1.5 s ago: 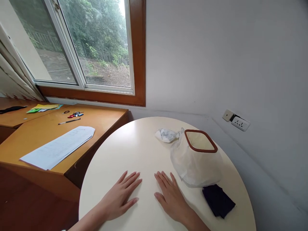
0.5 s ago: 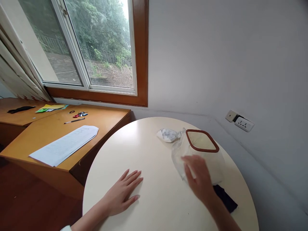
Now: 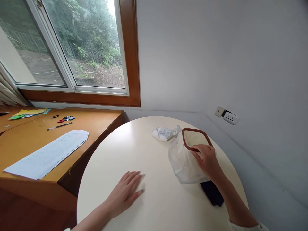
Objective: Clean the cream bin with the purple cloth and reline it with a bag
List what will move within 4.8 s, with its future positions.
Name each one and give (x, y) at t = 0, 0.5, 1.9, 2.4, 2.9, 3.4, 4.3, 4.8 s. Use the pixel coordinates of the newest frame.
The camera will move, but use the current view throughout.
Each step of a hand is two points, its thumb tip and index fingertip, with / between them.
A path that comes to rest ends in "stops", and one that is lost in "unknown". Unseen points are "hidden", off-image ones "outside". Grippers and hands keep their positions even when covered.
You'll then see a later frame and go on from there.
cream plastic bin: (194, 146) (177, 158) (172, 152) (175, 153) (175, 150) (179, 155) stops
brown square bin rim: (197, 140) (179, 147) (174, 143) (176, 145) (176, 142) (155, 153) (215, 148) (152, 161)
empty translucent white bag: (186, 164) (169, 180) (158, 171) (163, 176) (160, 170) (163, 166) stops
left hand: (139, 192)/(144, 175) (172, 172)/(159, 137) (172, 165)/(157, 135) (174, 165)/(159, 136) (159, 157)/(151, 134) (143, 162)/(140, 146) (147, 158)/(141, 167) (124, 166)/(116, 172)
right hand: (193, 151)/(191, 150) (177, 161)/(178, 162) (167, 153)/(173, 156) (168, 155)/(174, 159) (166, 160)/(172, 163) (156, 177)/(154, 175) (209, 172)/(205, 171) (158, 187)/(150, 188)

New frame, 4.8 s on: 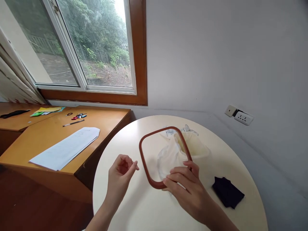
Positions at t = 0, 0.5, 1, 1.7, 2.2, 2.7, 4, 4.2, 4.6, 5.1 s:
brown square bin rim: (166, 157) (177, 152) (136, 147) (136, 147) (135, 146) (138, 150) (153, 166) (137, 172) (133, 170) (133, 170)
left hand: (138, 161)/(131, 166) (143, 158)/(139, 163) (109, 160)/(104, 163) (114, 163)/(110, 166) (115, 163)/(112, 163) (116, 164)/(113, 163) (146, 142)/(143, 146) (140, 141)/(135, 145) (150, 146)/(148, 148) (162, 153)/(159, 153)
right hand: (173, 183)/(165, 184) (179, 175)/(174, 175) (133, 163)/(135, 165) (131, 161)/(133, 163) (131, 160)/(133, 162) (132, 163)/(134, 164) (152, 188)/(155, 188) (135, 192)/(139, 190) (148, 183)/(146, 180) (192, 189)/(189, 183)

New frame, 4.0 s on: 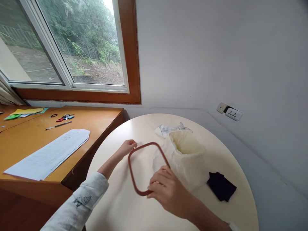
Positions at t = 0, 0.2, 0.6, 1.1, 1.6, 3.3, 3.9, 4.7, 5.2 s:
brown square bin rim: (149, 168) (132, 176) (128, 173) (128, 173) (128, 173) (128, 173) (128, 173) (193, 168) (211, 149)
empty translucent white bag: (183, 167) (183, 167) (183, 167) (177, 166) (184, 148) (118, 135) (114, 146) (114, 174) (144, 162)
left hand: (140, 143)/(137, 147) (134, 142)/(129, 146) (145, 147)/(143, 150) (157, 154)/(154, 154) (157, 126)/(154, 124) (100, 134)/(87, 116) (127, 146)/(126, 136) (119, 161)/(115, 155) (153, 157)/(150, 135)
right hand: (148, 193)/(151, 193) (130, 198)/(135, 194) (144, 187)/(141, 184) (188, 188)/(186, 181) (224, 165)/(223, 169) (157, 130)/(153, 130) (133, 155)/(123, 151) (211, 195)/(203, 191) (217, 161)/(214, 160)

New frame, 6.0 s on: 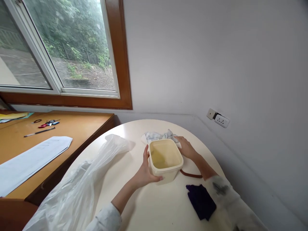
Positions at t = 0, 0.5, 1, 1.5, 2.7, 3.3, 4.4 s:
cream plastic bin: (165, 160) (142, 168) (127, 186) stops
white bag with paper scraps: (159, 136) (157, 137) (174, 154) (177, 191) (164, 212) (163, 221) (159, 210)
left hand: (163, 179)/(144, 146) (139, 188)/(124, 152) (120, 176)/(108, 153) (171, 196)/(171, 199) (154, 203)/(145, 207) (155, 214)/(137, 215) (141, 190)/(134, 205)
right hand: (177, 147)/(174, 138) (168, 136)/(166, 135) (188, 140)/(184, 138) (183, 200)/(183, 195) (167, 205)/(162, 208) (164, 214)/(160, 216) (171, 208)/(172, 210)

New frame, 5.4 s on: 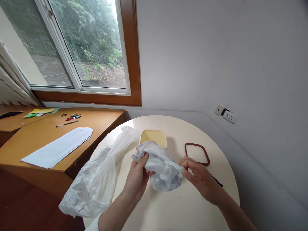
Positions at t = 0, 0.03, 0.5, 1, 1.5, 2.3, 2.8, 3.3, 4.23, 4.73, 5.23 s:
white bag with paper scraps: (163, 168) (164, 168) (166, 172) (170, 148) (162, 130) (176, 124) (141, 108) (153, 134) (142, 132) (151, 129) (153, 112)
left hand: (150, 153)/(149, 162) (151, 153)/(150, 160) (164, 159)/(167, 169) (166, 132)/(173, 131) (146, 114)/(157, 113) (145, 81)/(160, 77) (132, 79)/(138, 78) (142, 122)/(143, 112) (148, 116)/(152, 115) (143, 101)/(151, 108) (141, 105)/(139, 110)
right hand: (184, 169)/(186, 177) (184, 168)/(187, 176) (177, 168)/(189, 170) (175, 178)/(172, 159) (184, 169)/(183, 163) (190, 152)/(184, 143) (160, 126)/(159, 123) (159, 129)/(160, 119) (154, 125)/(153, 125) (156, 114)/(155, 107) (168, 103)/(164, 105)

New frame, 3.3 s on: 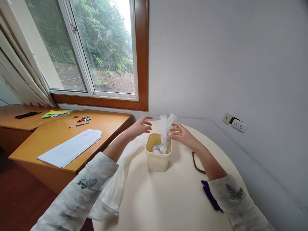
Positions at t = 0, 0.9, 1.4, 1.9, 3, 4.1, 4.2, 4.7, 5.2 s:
white bag with paper scraps: (163, 140) (153, 137) (162, 134) (166, 118) (162, 140) (167, 185) (167, 185) (164, 174) (168, 169)
left hand: (154, 127)/(154, 118) (160, 121)/(163, 121) (156, 108)/(164, 115) (154, 111)/(152, 116) (150, 139)/(152, 139) (115, 184)/(122, 176) (121, 184)/(126, 178) (151, 203)/(153, 195) (152, 140)/(151, 144)
right hand: (170, 135)/(171, 125) (165, 130)/(163, 130) (167, 121)/(166, 113) (179, 111)/(175, 112) (172, 133)/(166, 133) (222, 190)/(216, 181) (215, 185)/(209, 180) (175, 212)/(171, 200) (190, 145)/(192, 154)

